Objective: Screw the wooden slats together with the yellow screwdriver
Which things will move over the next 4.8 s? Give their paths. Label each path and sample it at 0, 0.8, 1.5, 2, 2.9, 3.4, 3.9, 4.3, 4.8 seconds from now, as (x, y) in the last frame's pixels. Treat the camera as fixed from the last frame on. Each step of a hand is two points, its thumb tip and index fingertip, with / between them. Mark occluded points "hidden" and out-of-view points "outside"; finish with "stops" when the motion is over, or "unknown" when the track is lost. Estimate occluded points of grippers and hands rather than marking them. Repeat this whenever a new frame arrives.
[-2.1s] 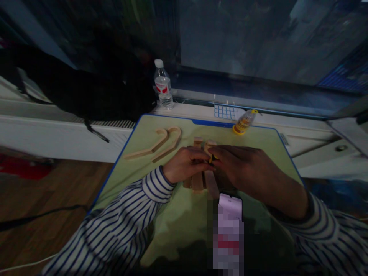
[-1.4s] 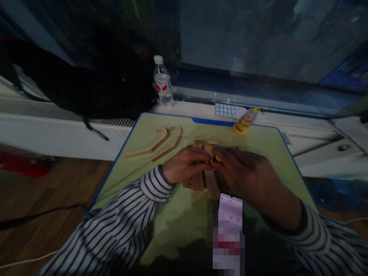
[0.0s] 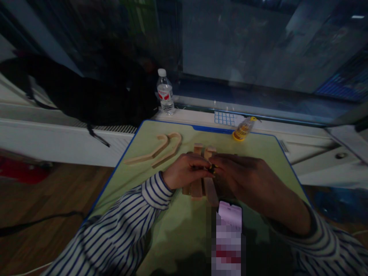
yellow and black screwdriver: (212, 167) (217, 169) (220, 174) (222, 174) (216, 163) (216, 167) (217, 167) (217, 169) (216, 166)
left hand: (213, 175)/(215, 173) (199, 160)/(196, 171) (198, 163)/(199, 169) (199, 163)/(200, 168) (199, 162)/(199, 169) (199, 163)/(200, 168) (199, 162)/(200, 168) (200, 162)/(199, 168) (205, 168)/(209, 165)
right hand: (221, 176)/(209, 165) (222, 177)/(212, 166) (225, 188)/(216, 172) (222, 188)/(219, 170) (220, 173)/(205, 155) (220, 176)/(205, 159) (221, 176)/(208, 157) (220, 178)/(211, 159) (223, 173)/(209, 154)

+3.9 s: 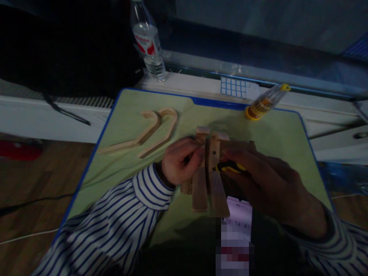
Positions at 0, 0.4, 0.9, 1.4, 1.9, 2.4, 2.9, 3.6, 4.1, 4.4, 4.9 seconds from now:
yellow and black screwdriver: (231, 166) (232, 168) (230, 164) (224, 167) (222, 165) (226, 158) (231, 160) (231, 161) (231, 160) (231, 160) (226, 161)
left hand: (203, 152)/(203, 159) (204, 152)/(203, 159) (211, 161)/(217, 157) (221, 173)/(219, 170) (217, 169)/(216, 166) (220, 168)/(217, 169) (196, 222)/(201, 173) (202, 202)/(202, 182) (202, 209)/(203, 182) (212, 177)/(213, 164) (221, 166)/(217, 157)
right hand: (235, 176)/(220, 154) (232, 177)/(224, 157) (240, 174)/(220, 147) (231, 173)/(218, 160) (230, 174)/(220, 164) (225, 171)/(220, 153) (228, 170)/(225, 153) (229, 172)/(228, 156) (229, 171)/(227, 155) (227, 173)/(224, 154) (225, 174)/(212, 151)

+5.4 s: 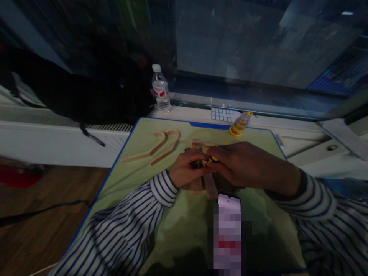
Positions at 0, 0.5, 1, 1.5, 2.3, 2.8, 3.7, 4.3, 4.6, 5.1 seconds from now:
right hand: (212, 168)/(200, 153) (212, 168)/(204, 152) (210, 165)/(212, 154) (208, 161)/(212, 151) (213, 166)/(202, 149) (214, 166)/(204, 151) (213, 165)/(208, 156) (215, 165)/(202, 153) (216, 164)/(200, 156) (218, 166)/(202, 158)

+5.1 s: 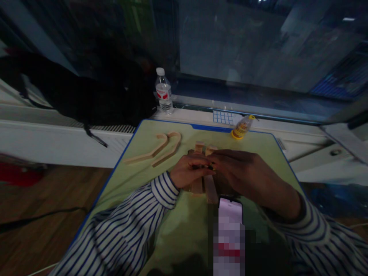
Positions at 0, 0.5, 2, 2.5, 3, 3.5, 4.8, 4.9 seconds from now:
left hand: (215, 173)/(214, 173) (214, 171)/(215, 174) (214, 172)/(213, 172) (215, 170)/(214, 168) (208, 208)/(203, 164) (203, 199)/(203, 166) (214, 173)/(215, 172) (214, 173)/(214, 174)

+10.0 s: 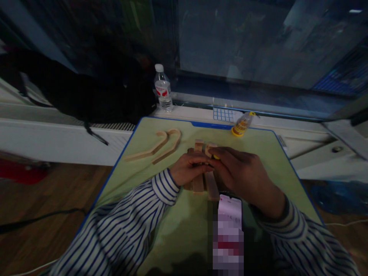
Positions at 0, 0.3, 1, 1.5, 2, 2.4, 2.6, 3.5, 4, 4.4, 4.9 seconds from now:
left hand: (213, 169)/(215, 169) (213, 170)/(215, 164) (216, 172)/(211, 164) (215, 170)/(211, 161) (213, 171)/(209, 162) (213, 169)/(210, 161) (214, 170)/(213, 157) (212, 171)/(208, 160) (212, 171)/(211, 160) (215, 170)/(212, 165) (216, 173)/(216, 165)
right hand: (213, 163)/(209, 153) (213, 164)/(208, 153) (218, 167)/(204, 155) (216, 166)/(204, 157) (218, 168)/(207, 157) (214, 165)/(211, 152) (214, 164)/(209, 151) (218, 168)/(208, 157) (214, 168)/(210, 156) (216, 169)/(207, 151) (216, 171)/(202, 157)

